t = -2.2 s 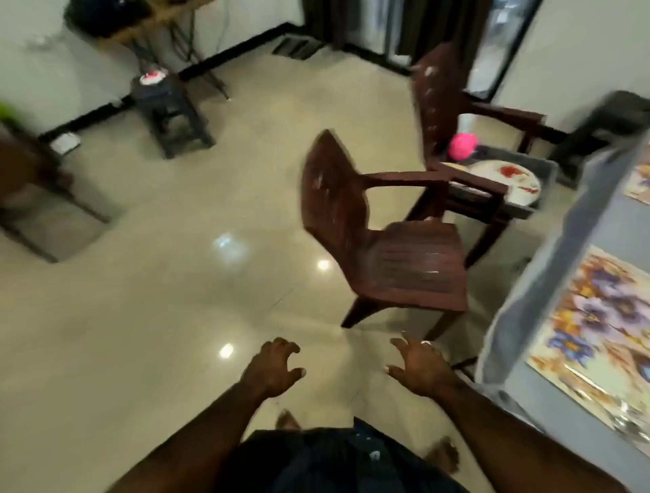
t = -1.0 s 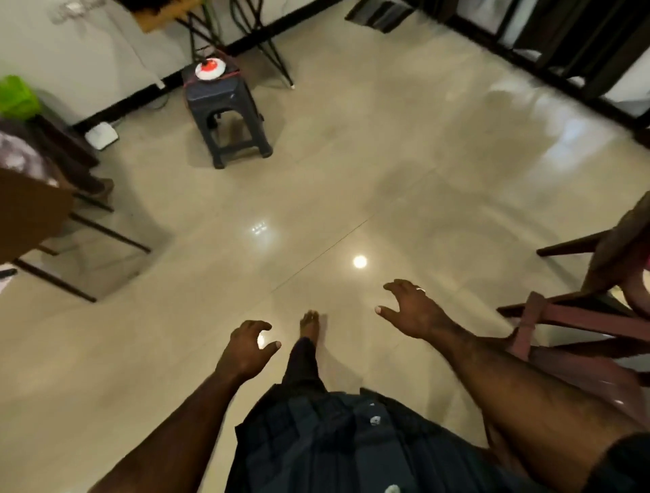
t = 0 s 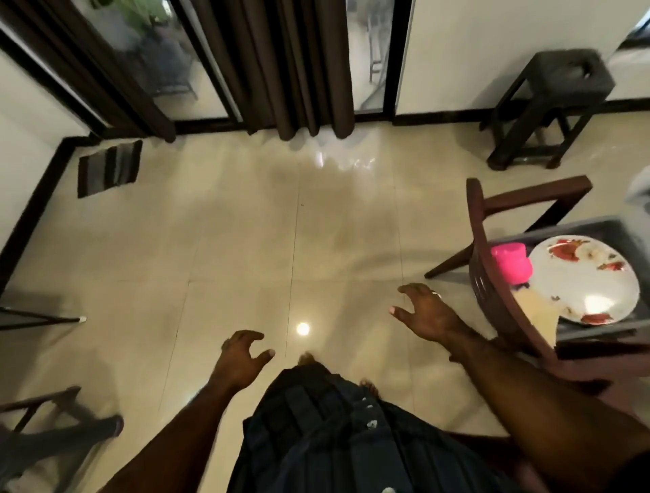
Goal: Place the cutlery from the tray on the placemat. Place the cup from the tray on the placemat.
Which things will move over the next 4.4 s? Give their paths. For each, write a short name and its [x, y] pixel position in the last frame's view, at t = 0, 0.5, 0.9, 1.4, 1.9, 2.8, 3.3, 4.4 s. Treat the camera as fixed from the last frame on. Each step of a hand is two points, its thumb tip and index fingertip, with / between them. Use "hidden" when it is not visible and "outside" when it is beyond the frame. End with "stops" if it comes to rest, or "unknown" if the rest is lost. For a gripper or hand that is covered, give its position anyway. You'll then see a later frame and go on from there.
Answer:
pink plastic cup stack: [511, 263] [511, 263] [511, 263] [511, 263] [511, 263] [511, 261] [566, 254] hidden
left hand: [272, 353]/[263, 340] [329, 168]/[325, 162] [393, 95]/[391, 91] [510, 47]/[516, 45] [597, 109]/[633, 117] [541, 236]/[543, 270] [601, 247]/[596, 256] [529, 299]/[545, 324]
right hand: [391, 310]/[401, 292] [403, 186]/[415, 185] [446, 115]/[457, 121] [552, 76]/[565, 92] [570, 152]/[564, 180] [515, 248]/[517, 276] [579, 257]/[574, 271] [508, 285]/[506, 294]

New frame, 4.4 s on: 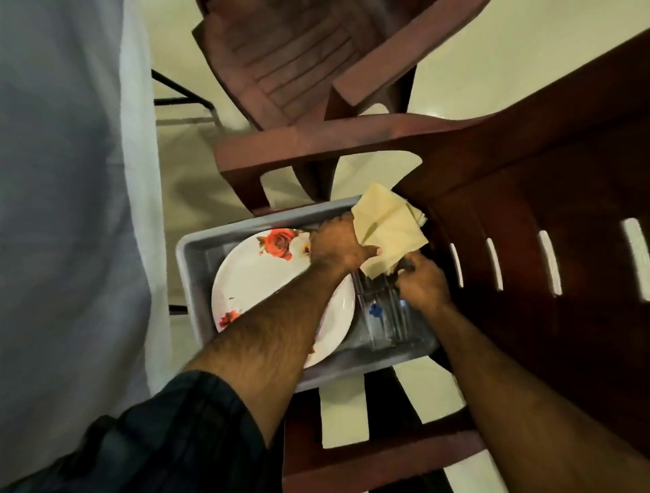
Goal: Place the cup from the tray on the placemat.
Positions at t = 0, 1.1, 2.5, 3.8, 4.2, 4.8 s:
pale yellow napkins: [388, 229] [281, 268] [245, 278] stops
clear glass with blue flower: hidden [387, 253] [395, 250] outside outside outside
clear glass with blue flower: hidden [360, 262] [362, 256] outside outside outside
left hand: [386, 250]/[354, 219] [274, 266]/[258, 234] [363, 260]/[346, 260] outside outside outside
right hand: [403, 275]/[399, 263] [387, 283]/[383, 282] [397, 253]/[407, 245] outside outside outside

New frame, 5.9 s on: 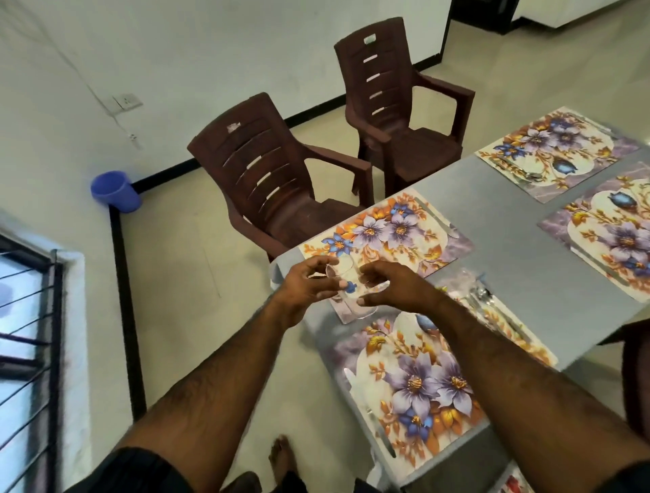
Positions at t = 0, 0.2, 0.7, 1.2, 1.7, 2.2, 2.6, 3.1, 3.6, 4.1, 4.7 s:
clear glass with blue flower: [347, 285] [310, 288] [291, 253] [361, 232] [349, 283] [341, 278] [340, 274] [329, 278] hidden hidden hidden
left hand: [346, 286]/[340, 266] [304, 286]/[298, 264] [239, 242]/[240, 242] [319, 209]/[317, 207] [333, 248]/[360, 252] [346, 255]/[361, 264] [341, 256]/[362, 264] [382, 244]/[403, 245] [389, 455]/[417, 452] outside outside
right hand: [360, 304]/[362, 273] [314, 304]/[316, 278] [286, 261]/[307, 238] [358, 232]/[375, 222] [341, 285]/[371, 299] [335, 279]/[364, 292] [336, 270]/[366, 288] [333, 333]/[382, 356] outside outside outside

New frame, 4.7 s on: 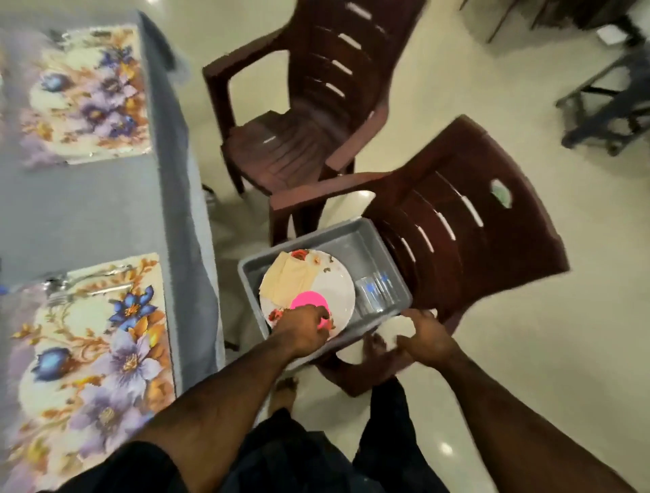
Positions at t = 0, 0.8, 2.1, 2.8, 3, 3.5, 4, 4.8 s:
clear glass with blue flower: [370, 295] [374, 295] outside outside outside outside hidden outside
clear glass with blue flower: [385, 289] [390, 287] outside outside outside outside outside outside
left hand: [331, 328]/[329, 316] [370, 286]/[362, 283] outside outside outside unknown
right hand: [391, 341]/[406, 324] [385, 275]/[384, 269] outside outside outside outside unknown

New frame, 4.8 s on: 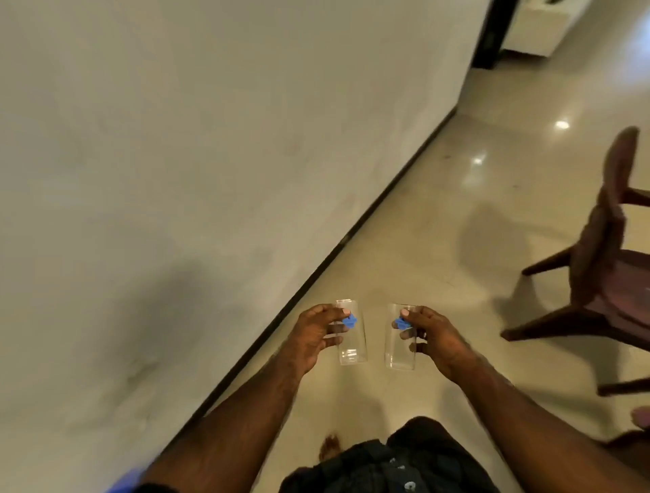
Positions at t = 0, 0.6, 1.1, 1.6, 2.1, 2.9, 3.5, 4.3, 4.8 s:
clear glass with blue flower: [350, 332] [430, 179] [501, 69] [622, 25] outside outside outside outside outside
clear glass with blue flower: [400, 336] [473, 199] [529, 91] [643, 63] outside outside outside outside outside
left hand: [349, 315]/[344, 313] [434, 159]/[428, 170] [510, 48]/[505, 62] [634, 9]/[630, 17] outside outside outside outside outside
right hand: [400, 316]/[398, 318] [484, 171]/[475, 185] [545, 58]/[535, 75] outside outside outside outside outside outside

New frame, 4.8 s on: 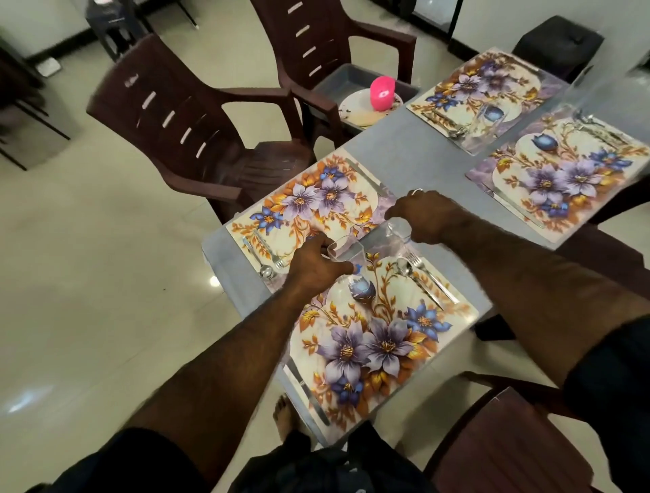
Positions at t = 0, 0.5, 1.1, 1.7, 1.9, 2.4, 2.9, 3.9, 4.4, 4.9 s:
clear glass with blue flower: [352, 266] [326, 271] [186, 281] [270, 229] [295, 230] [270, 252] [262, 252] [241, 247] [241, 247] hidden
left hand: [357, 265]/[335, 247] [323, 274]/[303, 253] [168, 288]/[174, 258] [253, 220]/[257, 211] [268, 222]/[282, 213] [289, 227]/[308, 229] [293, 225]/[311, 228] [234, 187]/[254, 181] [105, 185]/[121, 178] [34, 146]/[48, 142]
right hand: [409, 238]/[388, 217] [369, 264]/[369, 212] [189, 299]/[198, 273] [272, 219]/[312, 211] [290, 231]/[328, 217] [264, 249]/[300, 259] [256, 249]/[290, 261] [212, 215]/[242, 217] [124, 212]/[155, 211] [45, 157]/[75, 151]

